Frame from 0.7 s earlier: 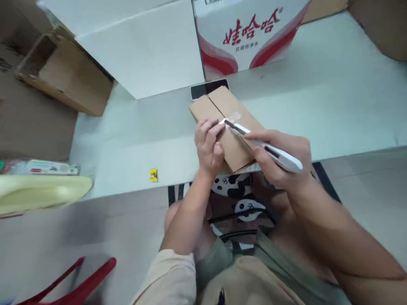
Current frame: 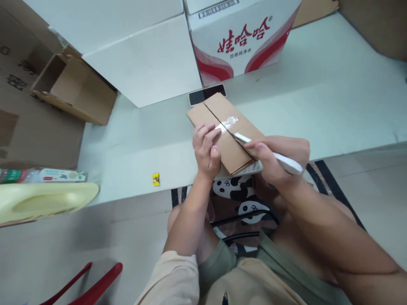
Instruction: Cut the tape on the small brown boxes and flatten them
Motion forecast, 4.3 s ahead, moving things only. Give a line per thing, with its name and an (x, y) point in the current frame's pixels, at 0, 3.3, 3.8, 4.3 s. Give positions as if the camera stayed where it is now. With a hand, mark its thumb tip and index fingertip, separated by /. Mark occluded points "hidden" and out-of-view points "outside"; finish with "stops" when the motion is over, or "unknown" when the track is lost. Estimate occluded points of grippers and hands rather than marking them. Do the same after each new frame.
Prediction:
white utility knife: (270, 155) (263, 133) stops
small brown cardboard box: (226, 131) (236, 183) (220, 137) (214, 137)
right hand: (256, 144)/(242, 151) (260, 142)/(266, 142) (292, 111)/(272, 120) (271, 126)/(261, 127)

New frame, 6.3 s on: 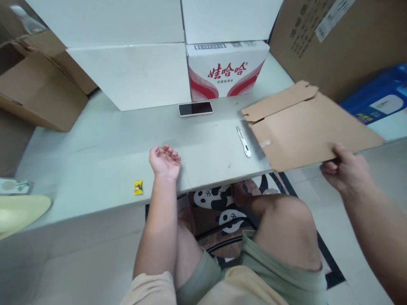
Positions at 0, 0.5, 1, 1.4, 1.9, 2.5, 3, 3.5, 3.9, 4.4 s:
small brown cardboard box: (305, 127) (270, 68) stops
small brown cardboard box: (41, 90) (41, 90) (41, 90) (41, 90) (29, 103) (46, 146) (65, 138) (108, 148) (193, 132) (222, 129)
left hand: (159, 147)/(165, 148) (159, 143)/(165, 145) (140, 152)/(146, 154) (107, 168)/(108, 171) (96, 171)/(93, 172) (66, 183)/(74, 184) (97, 167)/(94, 169) (109, 155)/(120, 140) (150, 146)/(166, 146) (190, 140)/(175, 133)
right hand: (323, 146)/(338, 149) (290, 100)/(293, 103) (230, 141)/(228, 142) (134, 143)/(131, 144) (28, 122)/(10, 111) (152, 129)/(148, 127) (127, 132)/(123, 124) (208, 150)/(197, 145) (222, 155)/(223, 137) (246, 134)/(248, 123)

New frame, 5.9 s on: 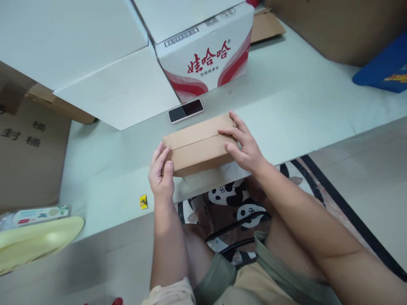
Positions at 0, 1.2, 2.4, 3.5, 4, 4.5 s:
white utility knife: (237, 134) (237, 134) (241, 137) (210, 192) (256, 166) (238, 143)
small brown cardboard box: (200, 144) (198, 136) (179, 162) (161, 171) (162, 170) (166, 161)
left hand: (171, 161)/(168, 147) (180, 162)/(188, 162) (179, 189)/(184, 166) (186, 188)/(187, 177) (184, 189)/(185, 177) (164, 187)/(168, 177)
right hand: (223, 144)/(218, 132) (216, 161)/(208, 137) (240, 146)/(234, 135) (198, 190)/(190, 187) (245, 173)/(233, 157) (230, 156)/(235, 136)

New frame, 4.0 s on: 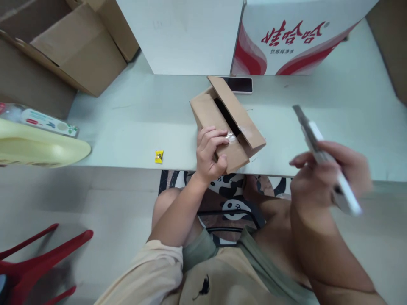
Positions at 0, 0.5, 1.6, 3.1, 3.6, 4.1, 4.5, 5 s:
white utility knife: (328, 161) (273, 139) stops
small brown cardboard box: (226, 125) (210, 123) (217, 115) (205, 137) (241, 129) (298, 90) (355, 49) (355, 49)
left hand: (227, 155)/(228, 145) (206, 146)/(208, 138) (205, 132)/(189, 126) (182, 116)/(190, 124) (170, 118)/(189, 120) (174, 119)/(189, 126) (168, 119)/(182, 125) (132, 128)/(134, 132)
right hand: (312, 163)/(303, 144) (260, 147)/(272, 130) (255, 143)/(255, 123) (299, 127)/(286, 132) (323, 142)/(309, 152) unknown

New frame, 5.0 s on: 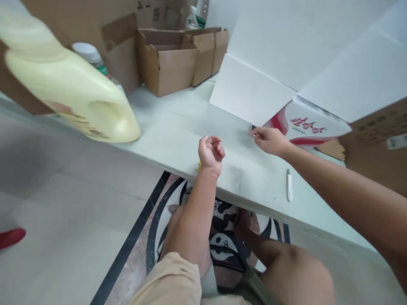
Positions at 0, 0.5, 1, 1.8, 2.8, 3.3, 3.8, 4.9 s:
white utility knife: (289, 185) (289, 185) (289, 185) (289, 185) (289, 185) (289, 185) (289, 185) (359, 224)
small brown cardboard box: (168, 62) (172, 66) (199, 90) (266, 168) (233, 161) (262, 157) (268, 169) (254, 167)
left hand: (206, 135)/(217, 140) (167, 120)/(178, 129) (176, 131)/(183, 133) (268, 139)/(266, 137) (241, 148)/(233, 136) (261, 172)/(256, 180) (301, 158)/(307, 152) (293, 157)/(289, 156)
right hand: (257, 140)/(249, 136) (161, 71)/(160, 54) (215, 87)/(221, 91) unknown

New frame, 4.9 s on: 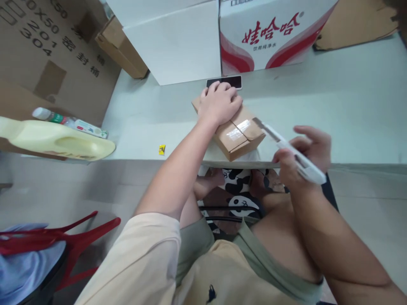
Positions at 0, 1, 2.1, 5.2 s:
white utility knife: (291, 152) (314, 146) (266, 122) (266, 122)
small brown cardboard box: (230, 127) (233, 126) (211, 127) hidden
left hand: (238, 99)/(238, 99) (236, 87)/(234, 87) (198, 162)/(193, 147) unknown
right hand: (277, 146)/(279, 136) (296, 145)/(293, 135) (240, 149)/(244, 132) (263, 119)/(254, 119)

